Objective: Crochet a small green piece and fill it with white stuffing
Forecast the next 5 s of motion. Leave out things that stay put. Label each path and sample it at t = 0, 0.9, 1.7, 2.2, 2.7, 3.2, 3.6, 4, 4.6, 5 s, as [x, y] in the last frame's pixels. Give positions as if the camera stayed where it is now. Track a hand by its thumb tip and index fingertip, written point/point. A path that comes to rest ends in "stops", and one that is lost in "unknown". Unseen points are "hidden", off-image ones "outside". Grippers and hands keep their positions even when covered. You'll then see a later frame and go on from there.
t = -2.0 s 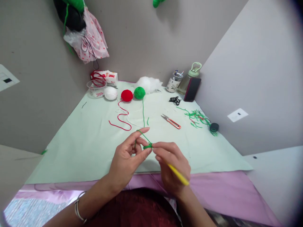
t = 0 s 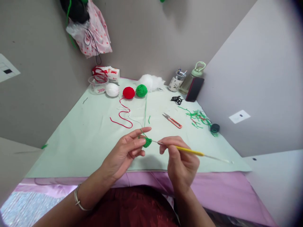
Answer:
yellow-handled crochet hook: [188, 151] [179, 145] [180, 139] [186, 150] [177, 167] [162, 172] [175, 147] [179, 139] [159, 178] [176, 147]
small green crochet piece: [147, 143] [151, 146] [153, 147] [148, 147] [148, 147] [145, 143] [148, 146] stops
left hand: [150, 140]/[152, 129] [153, 143]/[154, 128] [153, 146]/[155, 134] [149, 147]/[154, 134] [149, 140]/[151, 131] [150, 142]/[148, 126] [151, 144]/[152, 131] [147, 144]/[150, 132] [150, 145]/[149, 129] [150, 144]/[150, 128]
right hand: [167, 144]/[159, 143] [162, 141]/[157, 140] [171, 138]/[163, 141] [169, 147]/[160, 145] [159, 150]/[152, 146] [152, 150]/[145, 145] [161, 142]/[155, 142] [169, 137]/[160, 141] [151, 154]/[144, 149] [160, 142]/[153, 142]

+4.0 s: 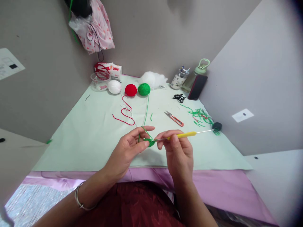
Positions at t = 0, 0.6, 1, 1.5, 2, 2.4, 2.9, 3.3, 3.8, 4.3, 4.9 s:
yellow-handled crochet hook: [183, 136] [163, 173] [180, 144] [177, 135] [181, 132] [164, 164] [178, 140] [186, 142] [176, 142] [178, 135] [174, 135]
small green crochet piece: [150, 143] [150, 141] [152, 142] [149, 138] [149, 139] [146, 138] [149, 142] [144, 136] [150, 139] [150, 140] [150, 143]
left hand: [151, 140]/[153, 129] [153, 141]/[153, 125] [154, 140]/[154, 125] [152, 135]/[153, 125] [149, 137]/[152, 126] [152, 139]/[150, 124] [152, 140]/[153, 125] [148, 134]/[151, 127] [151, 137]/[151, 122] [151, 139]/[153, 123] [151, 136]/[153, 135]
right hand: [173, 134]/[163, 138] [155, 150]/[148, 145] [164, 138]/[157, 138] [165, 133]/[159, 133] [171, 130]/[162, 134] [153, 145]/[145, 141] [160, 136]/[153, 136] [165, 137]/[158, 136] [161, 136]/[155, 135] [164, 133]/[157, 134] [159, 133]/[153, 136]

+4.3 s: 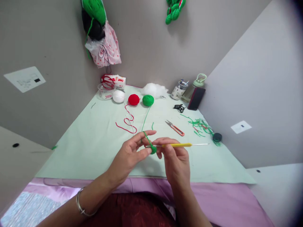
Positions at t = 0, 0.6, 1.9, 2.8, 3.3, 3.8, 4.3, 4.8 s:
yellow-handled crochet hook: [179, 145] [175, 145] [152, 128] [157, 147] [158, 163] [157, 164] [157, 167] [153, 182]
small green crochet piece: [152, 149] [152, 152] [138, 126] [145, 138] [147, 149] [146, 150] [147, 153] [144, 160]
green yarn ball: [148, 100] [148, 100] [148, 103] [145, 102] [146, 103] [163, 77] [157, 109] [140, 107]
left hand: [153, 148]/[155, 133] [154, 145]/[156, 144] [141, 120]/[141, 122] [151, 132]/[150, 136] [154, 144]/[153, 147] [154, 144]/[153, 148] [155, 148]/[153, 151] [152, 157]/[152, 158]
right hand: [166, 142]/[159, 144] [161, 143]/[155, 145] [149, 104]/[151, 100] [149, 106]/[149, 98] [145, 103]/[146, 99] [163, 82]/[165, 79] [156, 93]/[158, 91] [156, 106]/[153, 101]

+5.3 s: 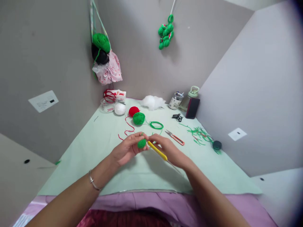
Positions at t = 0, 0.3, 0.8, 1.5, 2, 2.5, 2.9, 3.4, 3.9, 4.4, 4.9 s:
yellow-handled crochet hook: [158, 151] [169, 164] [179, 165] [183, 155] [187, 179] [192, 175] [186, 175] [182, 160] [189, 160] [192, 169] [190, 183]
small green crochet piece: [142, 144] [147, 158] [158, 163] [157, 163] [154, 160] [156, 161] [161, 164] [161, 164] [157, 162] [155, 162] [154, 161]
left hand: [146, 136]/[147, 141] [150, 146]/[151, 149] [160, 161]/[160, 152] [159, 161]/[158, 150] [156, 162]/[155, 149] [159, 159]/[158, 148] [163, 161]/[159, 145] [161, 161]/[162, 149] [158, 163]/[160, 150] [155, 164]/[158, 149] [154, 163]/[159, 152]
right hand: [152, 145]/[146, 145] [153, 168]/[154, 143] [165, 161]/[162, 158] [175, 152]/[168, 156] [169, 168]/[160, 165] [173, 166]/[166, 162] [164, 164]/[160, 159] [170, 157]/[165, 158] [177, 159]/[168, 161] [176, 165]/[169, 164] [169, 170]/[161, 168]

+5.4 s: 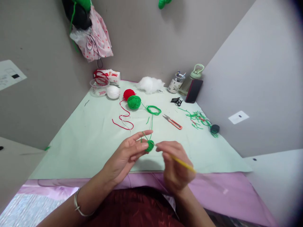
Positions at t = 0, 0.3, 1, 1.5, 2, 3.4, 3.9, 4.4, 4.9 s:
yellow-handled crochet hook: [183, 164] [180, 151] [181, 150] [178, 146] [183, 142] [178, 162] [177, 139] [183, 158] [183, 148]
right hand: [163, 152]/[156, 148] [166, 145]/[158, 146] [160, 146]/[154, 143] [165, 142]/[159, 142] [172, 141]/[163, 143] [162, 149]/[155, 145] [169, 138]/[161, 141] [162, 151]/[153, 148] [167, 143]/[159, 143]

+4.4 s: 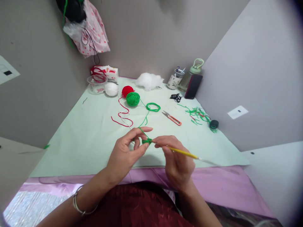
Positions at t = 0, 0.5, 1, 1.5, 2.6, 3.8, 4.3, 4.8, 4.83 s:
yellow-handled crochet hook: [183, 153] [183, 143] [188, 141] [182, 135] [180, 146] [185, 141] [189, 144] [168, 166] [175, 160]
small green crochet piece: [147, 141] [151, 143] [148, 140] [149, 143] [151, 143] [148, 143] [148, 141] [150, 148] [150, 146]
right hand: [162, 147]/[153, 144] [167, 139]/[159, 139] [168, 139]/[161, 138] [172, 135]/[162, 137] [165, 142]/[157, 139] [169, 140]/[160, 140] [171, 141]/[164, 140] [159, 148]/[151, 142] [161, 147]/[154, 141]

